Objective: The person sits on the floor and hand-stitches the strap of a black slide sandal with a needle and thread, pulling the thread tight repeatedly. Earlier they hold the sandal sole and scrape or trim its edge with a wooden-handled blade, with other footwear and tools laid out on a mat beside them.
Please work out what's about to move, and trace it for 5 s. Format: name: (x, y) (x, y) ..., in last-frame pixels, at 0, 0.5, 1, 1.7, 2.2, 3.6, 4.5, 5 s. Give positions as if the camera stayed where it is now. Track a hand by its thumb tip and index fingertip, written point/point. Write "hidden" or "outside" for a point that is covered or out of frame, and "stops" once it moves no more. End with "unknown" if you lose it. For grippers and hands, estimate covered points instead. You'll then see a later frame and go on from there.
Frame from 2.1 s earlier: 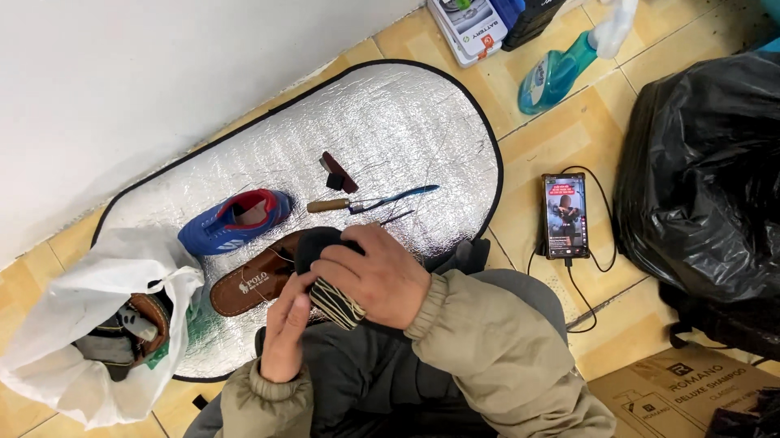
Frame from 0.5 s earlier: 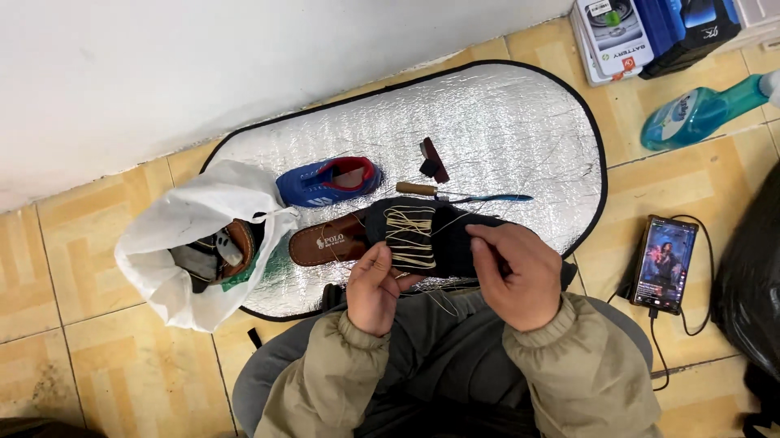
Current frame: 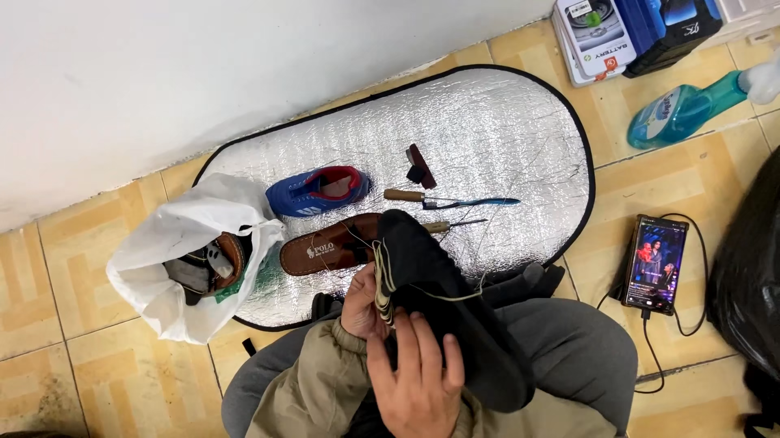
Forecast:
black slide sandal: (445, 304) (454, 257) (448, 245) (472, 218) (498, 207) (397, 247) (414, 248) (428, 245)
needle with beige thread: (445, 296) (471, 249) (422, 302) (399, 291) (443, 350) (449, 232) (405, 277) (368, 263)
left hand: (374, 285)/(377, 293) (397, 288)/(405, 271) (411, 286)/(419, 278) (393, 296)/(384, 300) outside (367, 274)/(361, 260) (372, 275)/(380, 269) (343, 279)/(365, 292)
right hand: (381, 338)/(381, 331) (434, 320)/(423, 305) (460, 279)/(448, 300) (482, 252)/(466, 256) (493, 243)/(486, 225) (520, 266)/(512, 240) (420, 288)/(420, 285) (435, 269)/(440, 275)

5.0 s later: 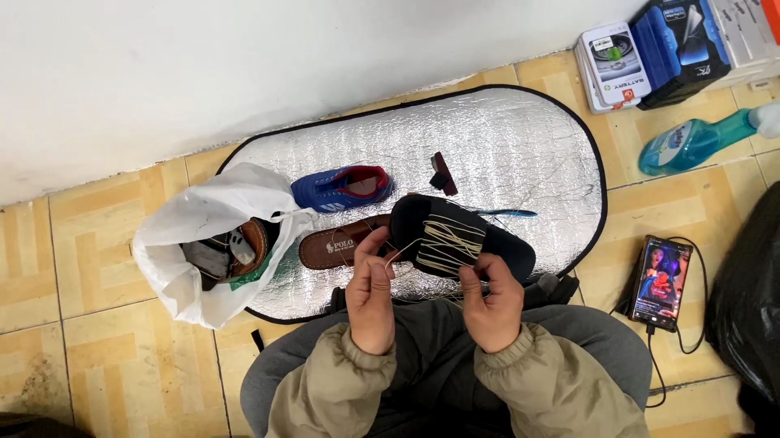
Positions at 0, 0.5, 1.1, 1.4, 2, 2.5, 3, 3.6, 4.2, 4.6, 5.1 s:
black slide sandal: (459, 241) (451, 233) (447, 240) (431, 230) (435, 237) (465, 235) (471, 232) (559, 214) (644, 211) (559, 212) (438, 236)
needle with beige thread: (402, 252) (492, 363) (491, 374) (483, 353) (492, 242) (472, 333) (475, 334) (411, 239) (382, 240) (398, 247) (465, 264)
left hand: (377, 265)/(395, 280) outside (423, 258)/(421, 258) (393, 245)/(395, 244) (408, 252)/(410, 257) (433, 275)/(442, 247) (441, 274)/(427, 269) (358, 237)/(348, 239) (248, 239)/(238, 250) (322, 238)/(304, 208) (391, 246)/(383, 231)
right hand: (465, 264)/(468, 272) (473, 255)/(469, 252) (457, 265)/(458, 260) (469, 269)/(462, 263) (516, 239)/(510, 224) (472, 259)/(469, 258) (481, 255)/(476, 258) (543, 239)/(548, 234) (625, 236)/(628, 232) (541, 245)/(549, 229) (482, 263)/(470, 251)

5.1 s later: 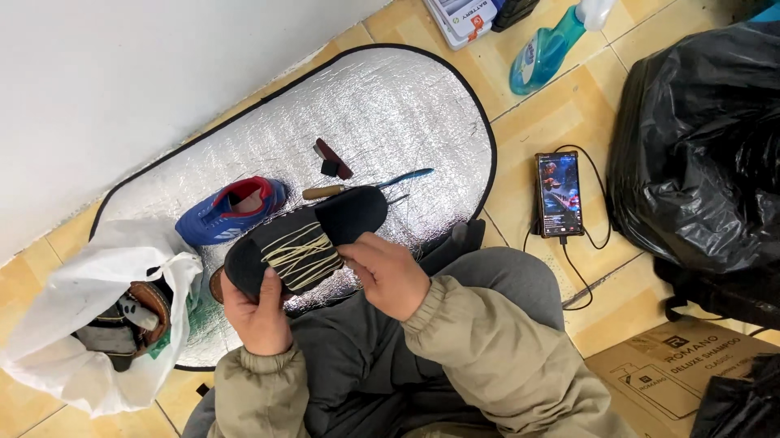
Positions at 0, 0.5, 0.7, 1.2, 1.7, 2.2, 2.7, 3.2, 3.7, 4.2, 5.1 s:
black slide sandal: (306, 243) (311, 247) (316, 249) (316, 249) (331, 245) (344, 233) (338, 236) (375, 207) (452, 165) (446, 165) (332, 243)
needle with beige thread: (335, 265) (340, 271) (346, 269) (358, 249) (331, 265) (327, 264) (320, 277) (295, 254) (237, 278) (226, 288) (244, 281)
left hand: (268, 270)/(252, 259) (271, 281)/(251, 260) (278, 281)/(256, 257) (276, 280)/(255, 258) (298, 283)/(235, 261) (329, 287)/(332, 269) (334, 287)/(320, 278) (294, 273)/(289, 284) (29, 346)/(39, 355) outside/(8, 366) (316, 289)/(299, 267)
right hand: (353, 257)/(336, 250) (347, 279)/(347, 273) (363, 271)/(357, 271) (382, 228)/(374, 214) (342, 265)/(342, 259) (344, 260)/(347, 262) (345, 261)/(346, 262) (375, 225)/(374, 226) (456, 187)/(454, 184) (455, 183)/(452, 198) (345, 266)/(340, 259)

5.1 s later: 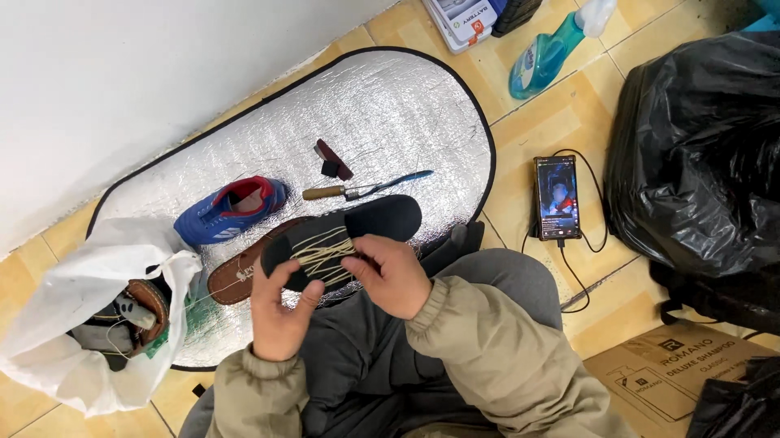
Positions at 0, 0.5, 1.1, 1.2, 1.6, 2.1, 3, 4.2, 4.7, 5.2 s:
black slide sandal: (336, 241) (333, 241) (333, 246) (336, 241) (349, 234) (348, 229) (461, 164) (343, 234) (351, 233) (342, 226)
needle with beige thread: (250, 277) (331, 259) (362, 230) (354, 239) (331, 255) (324, 261) hidden (375, 256) (361, 270) (347, 279)
left hand: (321, 287)/(303, 265) (318, 279)/(309, 280) (310, 278)/(304, 284) (311, 278)/(306, 283) (321, 287)/(308, 252) (319, 279)/(320, 280) unknown
right hand: (350, 264)/(345, 257) (357, 259)/(356, 257) (386, 213)/(384, 205) (364, 240)/(364, 240) (350, 253)/(360, 255) (347, 250)/(358, 251) (451, 185)/(457, 185) (393, 230)/(381, 235) (374, 245)/(376, 254) (373, 242)/(378, 253)

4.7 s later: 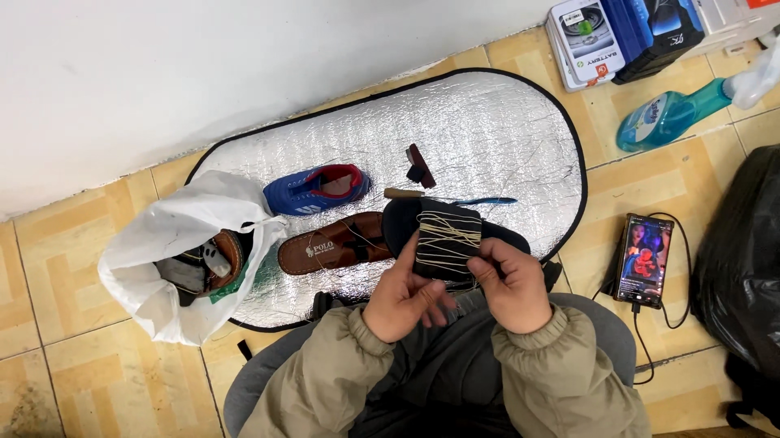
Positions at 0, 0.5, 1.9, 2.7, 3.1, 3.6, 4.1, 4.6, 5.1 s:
black slide sandal: (453, 240) (449, 231) (589, 195) (456, 232) (444, 225) (455, 232) (451, 225) (481, 218) (469, 220)
needle with beige thread: (453, 277) (440, 282) hidden (448, 334) (440, 317) (440, 322) (434, 318) (449, 298) (461, 299)
left hand: (437, 282)/(426, 231) (432, 267)/(421, 257) unknown
right hand: (473, 257)/(471, 266) (474, 254)/(475, 266) (584, 227)/(589, 227) (471, 256)/(468, 261) (471, 251)/(464, 255) (452, 264)/(472, 279) (457, 255)/(474, 270) (474, 247)/(482, 248) (470, 250)/(477, 254)

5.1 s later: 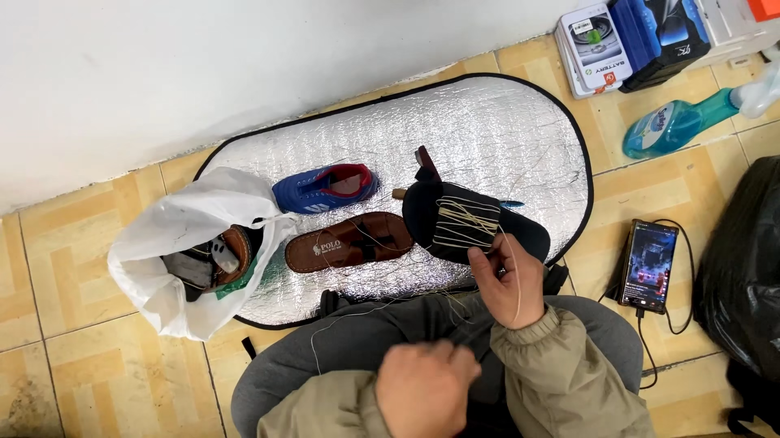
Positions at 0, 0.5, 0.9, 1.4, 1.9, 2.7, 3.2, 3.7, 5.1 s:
black slide sandal: (473, 224) (433, 230) (370, 199) (247, 187) (16, 257) (318, 217) (288, 202) (221, 209) (281, 204)
needle with beige thread: (463, 304) (464, 291) (481, 293) (465, 270) (441, 249) (412, 224) (340, 267) stops
wooden-handled awl: (440, 229) (440, 229) (440, 229) (440, 229) (440, 229) (440, 229) (440, 229) (440, 229) (487, 200)
left hand: (471, 372)/(454, 366) (410, 249)/(408, 243) (347, 226)/(339, 216) (239, 219)/(228, 215) (52, 280)/(31, 285) (292, 252)/(284, 250) (259, 237)/(254, 236) (205, 258)/(201, 259) (257, 250)/(245, 245)
right hand: (473, 254)/(480, 259) (433, 320)/(453, 257) (709, 311)/(646, 265) (752, 295)/(731, 301) unknown

